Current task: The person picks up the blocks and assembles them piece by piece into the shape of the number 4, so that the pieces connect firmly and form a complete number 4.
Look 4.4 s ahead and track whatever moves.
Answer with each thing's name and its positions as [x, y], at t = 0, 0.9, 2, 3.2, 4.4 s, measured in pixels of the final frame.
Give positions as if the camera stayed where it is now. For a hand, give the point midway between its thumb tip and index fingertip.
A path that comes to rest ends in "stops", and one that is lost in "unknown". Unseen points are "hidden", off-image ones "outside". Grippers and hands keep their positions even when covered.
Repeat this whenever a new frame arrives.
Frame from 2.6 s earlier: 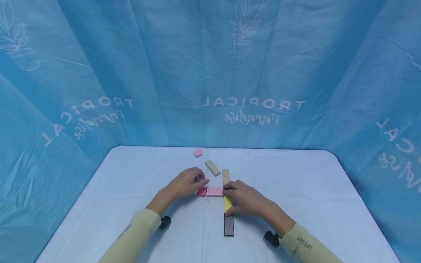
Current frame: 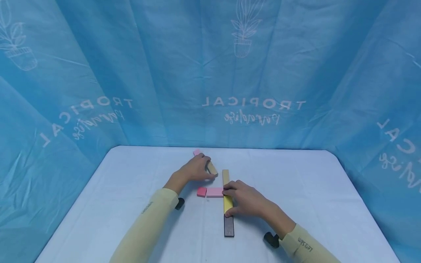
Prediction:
tan wooden rectangular block: [212, 168] [205, 173] [205, 178] stops
left hand: [209, 168] [202, 172] [202, 173] [204, 178] [204, 179]

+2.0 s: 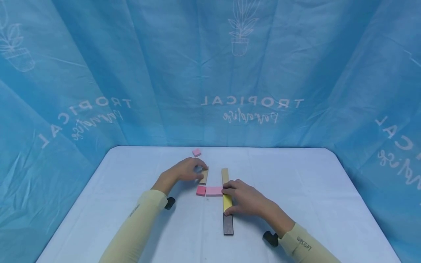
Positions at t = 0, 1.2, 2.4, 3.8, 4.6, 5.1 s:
left hand: [201, 173] [203, 178] [203, 178] [198, 164] [195, 154] [194, 155]

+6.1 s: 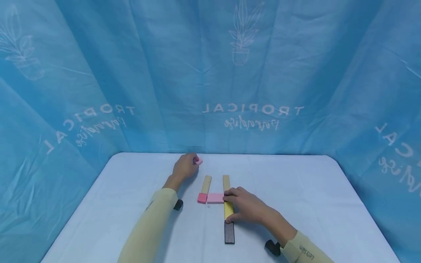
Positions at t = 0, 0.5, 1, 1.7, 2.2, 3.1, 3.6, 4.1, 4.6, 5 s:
small light pink square block: [199, 161] [198, 162] [204, 168] [208, 171] stops
left hand: [194, 163] [194, 163] [200, 168] [203, 171] [202, 171] [201, 173] [204, 177] [204, 187] stops

